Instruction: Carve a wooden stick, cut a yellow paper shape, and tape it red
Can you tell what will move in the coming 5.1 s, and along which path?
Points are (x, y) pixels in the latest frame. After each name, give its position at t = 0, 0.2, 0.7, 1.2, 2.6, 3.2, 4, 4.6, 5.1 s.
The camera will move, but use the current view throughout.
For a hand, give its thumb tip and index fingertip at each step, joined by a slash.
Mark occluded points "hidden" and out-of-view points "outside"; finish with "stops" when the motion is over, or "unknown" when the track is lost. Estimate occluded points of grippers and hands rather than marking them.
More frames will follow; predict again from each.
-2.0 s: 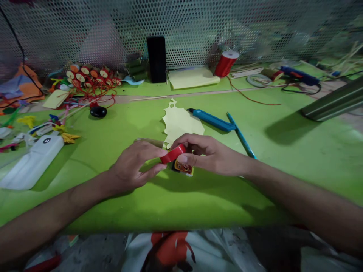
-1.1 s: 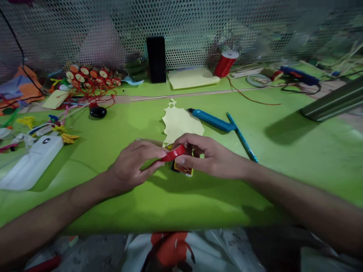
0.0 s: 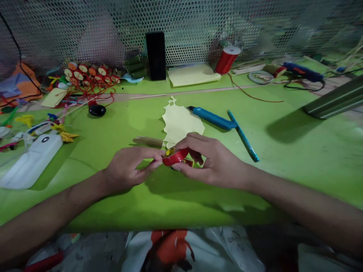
red tape roll: (176, 156) (176, 156) (176, 157) (176, 160) (174, 163) (175, 159) (177, 166) (183, 150) (178, 162)
left hand: (161, 161)/(160, 159) (161, 162)/(161, 159) (160, 159)/(161, 157) (161, 163)/(158, 164) (159, 167)/(155, 170) (158, 164)/(155, 169) (161, 169)/(163, 171) (159, 167)/(160, 168) (165, 169)/(167, 170)
right hand: (172, 165)/(175, 156) (172, 165)/(175, 157) (173, 167)/(177, 160) (171, 169)/(179, 163) (171, 171)/(182, 169) (172, 172)/(189, 166) (175, 176)/(190, 171) (179, 157)/(194, 156) (173, 172)/(190, 168)

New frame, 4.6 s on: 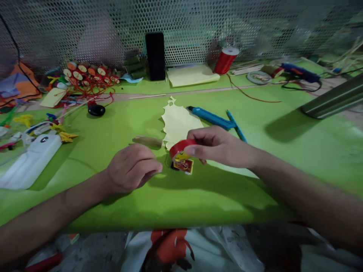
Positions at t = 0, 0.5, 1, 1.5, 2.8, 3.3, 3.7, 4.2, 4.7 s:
red tape roll: (183, 150) (177, 161) (179, 165) (179, 150) (177, 155) (178, 154) (185, 150) (188, 150) (193, 149)
left hand: (159, 166)/(160, 168) (165, 168)/(166, 169) (162, 168)/(162, 175) (159, 160)/(151, 159) (158, 159)/(151, 170) (159, 163)/(147, 174) (158, 161)/(148, 170) (158, 166)/(148, 177) (156, 163)/(144, 175)
right hand: (179, 156)/(194, 155) (173, 171)/(189, 167) (173, 176)/(194, 169) (176, 163)/(187, 158) (187, 187)/(185, 160) (185, 163)/(186, 162) (187, 170)/(195, 154) (191, 165)/(197, 170) (187, 158)/(190, 157)

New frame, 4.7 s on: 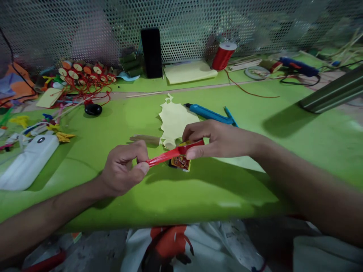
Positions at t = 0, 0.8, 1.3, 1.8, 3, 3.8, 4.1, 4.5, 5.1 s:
red tape roll: (189, 147) (185, 148) (222, 123) (195, 140) (201, 137) (197, 137) (209, 136) (206, 132) (204, 132)
left hand: (152, 161)/(141, 173) (149, 172)/(132, 184) (146, 166)/(135, 183) (144, 167)/(133, 182) (146, 175)/(131, 187) (149, 202)/(136, 205) (158, 207)/(156, 216) (155, 207)/(141, 209) (155, 152)/(161, 139)
right hand: (184, 156)/(187, 155) (191, 156)/(191, 160) (240, 122)/(235, 130) (186, 145)/(197, 143) (208, 141)/(206, 142) (205, 140)/(204, 142) (208, 133)/(213, 136) (205, 130)/(207, 136) (200, 130)/(201, 134)

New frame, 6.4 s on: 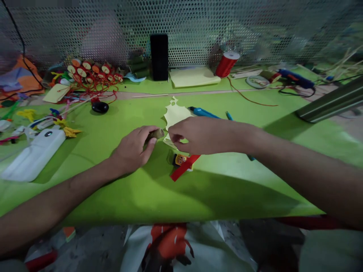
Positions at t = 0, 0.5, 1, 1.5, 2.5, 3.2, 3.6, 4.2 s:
short wooden stick: (155, 134) (159, 151) (158, 153) (162, 153) (166, 149) (166, 149) (165, 151) (163, 154)
small yellow paper circle: (171, 141) (168, 155) (166, 156) (168, 153) (167, 139) (166, 138) (167, 141) (164, 145)
left hand: (155, 139)/(157, 131) (162, 159)/(168, 149) (168, 158)/(159, 153) (167, 164)/(163, 148) (169, 157)/(167, 136) (170, 156)/(165, 135) (163, 149)/(163, 138) (160, 145)/(155, 145)
right hand: (178, 145)/(181, 147) (174, 157)/(177, 153) (170, 156)/(175, 153) (165, 161)/(172, 159) (174, 144)/(172, 140) (173, 145)/(168, 141) (172, 151)/(167, 145) (171, 157)/(162, 149)

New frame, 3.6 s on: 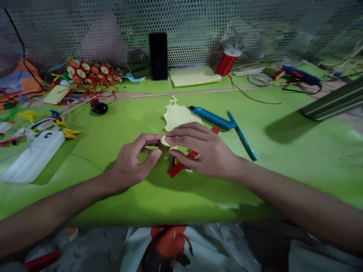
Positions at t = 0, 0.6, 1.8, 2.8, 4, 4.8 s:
red tape roll: (214, 131) (214, 131) (214, 131) (214, 131) (210, 141) (219, 135)
left hand: (162, 150)/(162, 139) (158, 146)/(154, 146) (159, 149)/(157, 147) (164, 156)/(170, 141) (160, 158)/(170, 144) (158, 154)/(167, 148)
right hand: (171, 152)/(165, 145) (170, 158)/(160, 150) (164, 153)/(164, 155) (178, 155)/(165, 153) (223, 147)/(199, 136) unknown

